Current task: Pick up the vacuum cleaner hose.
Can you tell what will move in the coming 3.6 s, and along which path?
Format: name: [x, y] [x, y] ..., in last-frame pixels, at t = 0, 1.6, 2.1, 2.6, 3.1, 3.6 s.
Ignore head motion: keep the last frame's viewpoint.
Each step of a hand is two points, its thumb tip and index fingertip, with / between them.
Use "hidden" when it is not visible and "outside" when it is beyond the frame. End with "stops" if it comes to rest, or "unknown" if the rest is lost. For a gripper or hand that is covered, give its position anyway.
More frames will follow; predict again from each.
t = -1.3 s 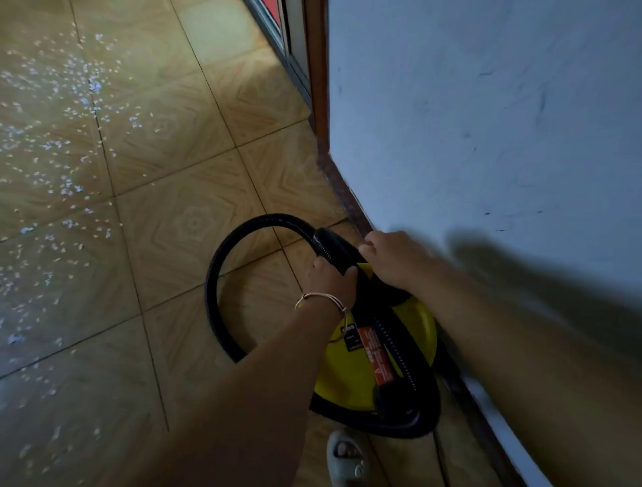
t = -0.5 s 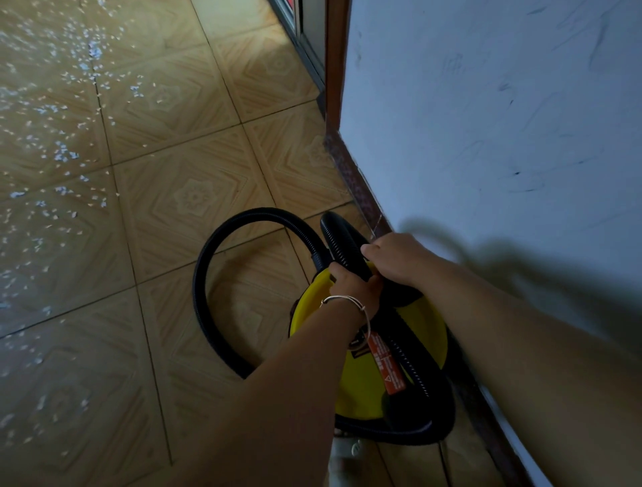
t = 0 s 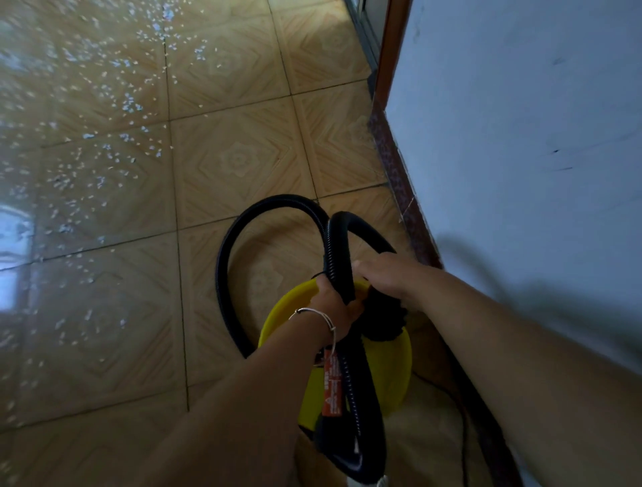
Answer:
yellow canister vacuum cleaner: [339, 356] [301, 395] stops
black ribbed vacuum hose: [353, 351] [283, 352] [289, 357] [300, 432] [292, 429] [272, 419]
right hand: [357, 257]/[360, 272] [276, 230]/[289, 235] [293, 234]/[307, 230] [312, 258]/[319, 261] [305, 260]/[317, 268] [269, 260]/[298, 259]

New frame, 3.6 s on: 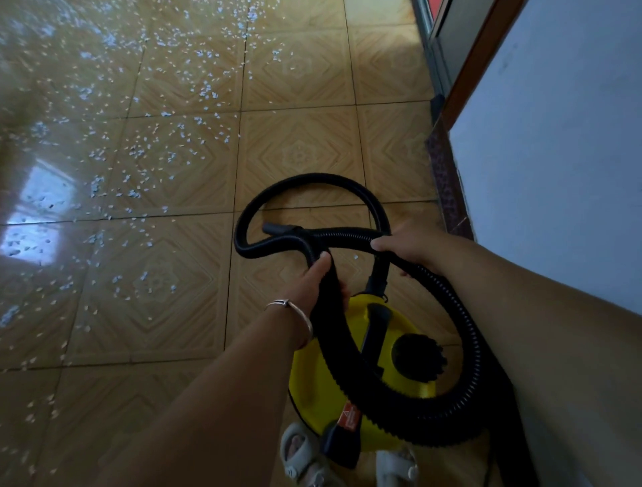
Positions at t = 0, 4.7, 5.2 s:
black ribbed vacuum hose: [356, 382] outside outside
right hand: [366, 244]/[385, 249] outside/[117, 484] outside

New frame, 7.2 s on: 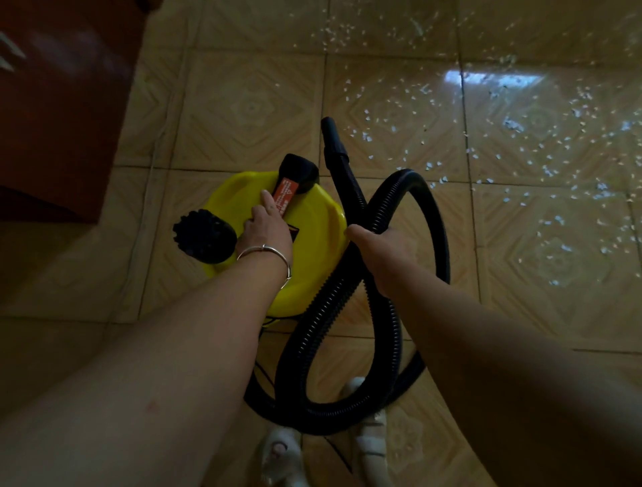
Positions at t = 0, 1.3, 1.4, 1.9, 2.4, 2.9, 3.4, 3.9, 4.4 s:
yellow canister vacuum cleaner: [276, 241] [262, 234] [256, 231] [228, 201] [216, 176] [225, 180] [225, 184] [223, 167] [216, 139]
black ribbed vacuum hose: [326, 306] [309, 287] [310, 289] [272, 265] [257, 234] [281, 224] [277, 218] [284, 194] [283, 180]
left hand: [273, 228]/[257, 183] [266, 223]/[252, 183] [263, 218]/[251, 181] [226, 187]/[232, 159] [210, 158]/[227, 136] [235, 148]/[237, 143] [234, 144]/[227, 134] [222, 115]/[213, 109] [207, 71]/[191, 47]
right hand: [346, 226]/[354, 232] [328, 209]/[338, 211] [325, 211]/[335, 212] [294, 197]/[300, 197] [284, 171]/[291, 175] [308, 157]/[315, 165] [302, 158]/[309, 162] [304, 136]/[311, 137] [298, 121]/[303, 124]

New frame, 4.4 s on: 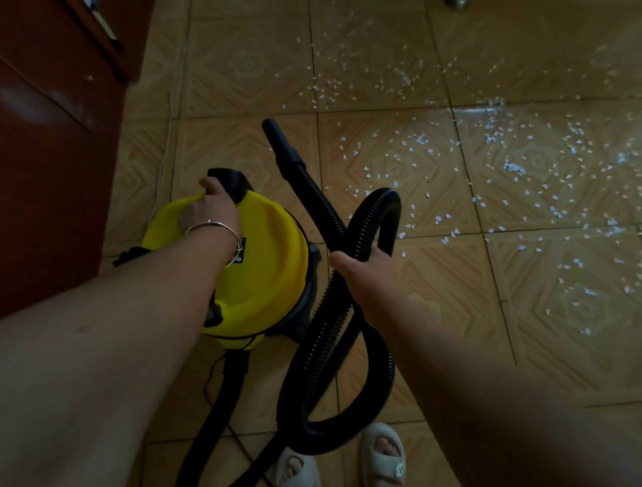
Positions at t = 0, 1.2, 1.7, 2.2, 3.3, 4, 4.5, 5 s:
yellow canister vacuum cleaner: [233, 269] [241, 267] [240, 255] [237, 268] [260, 298] [265, 315] stops
black ribbed vacuum hose: [323, 326] [356, 292] [328, 281] [281, 270] [245, 264] stops
left hand: [218, 200]/[197, 174] [257, 242]/[253, 224] [244, 222]/[232, 206] [220, 232]/[211, 215] [190, 207]/[170, 191] unknown
right hand: [331, 254]/[336, 254] [331, 226]/[342, 218] [312, 211]/[327, 205] [263, 202]/[277, 194] [230, 204]/[242, 198] [229, 204]/[240, 197] [223, 206]/[236, 198] [228, 190]/[248, 191]

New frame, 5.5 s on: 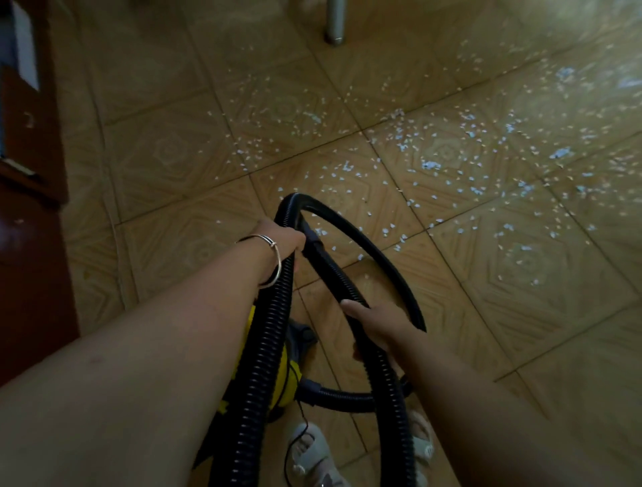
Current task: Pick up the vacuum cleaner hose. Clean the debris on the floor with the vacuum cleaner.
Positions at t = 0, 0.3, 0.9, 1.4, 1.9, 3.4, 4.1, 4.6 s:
black ribbed vacuum hose: [271, 321] [310, 316] [357, 311] [366, 314] [367, 272] [394, 246] [404, 281] [397, 280]
left hand: [303, 243]/[284, 234] [354, 245]/[334, 255] [398, 256]/[372, 266] [381, 281]/[377, 286] [374, 276]/[369, 280] [357, 276]/[350, 261] [354, 283]/[367, 272] [354, 280]/[369, 267]
right hand: [340, 303]/[353, 324] [421, 326]/[427, 345] [436, 335]/[443, 343] [377, 326]/[383, 339] [397, 316]/[402, 315] [380, 280]/[385, 270] [424, 269]/[425, 260] [410, 269]/[414, 265]

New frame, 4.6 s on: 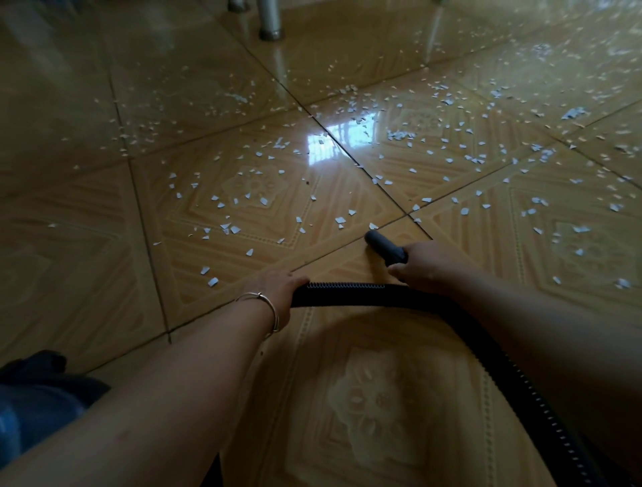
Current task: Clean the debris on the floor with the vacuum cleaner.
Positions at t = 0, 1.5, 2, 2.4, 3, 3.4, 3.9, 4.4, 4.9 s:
black ribbed vacuum hose: [366, 294] [308, 301] [295, 307] [406, 273] [624, 326] outside outside outside outside
left hand: [277, 301]/[310, 273] [251, 311]/[273, 284] [248, 316]/[262, 298] [368, 289]/[389, 248] [570, 298]/[594, 290] outside outside outside outside
right hand: [388, 266]/[397, 262] [271, 270]/[279, 259] [256, 272]/[264, 264] [423, 257]/[435, 259] outside outside outside outside outside

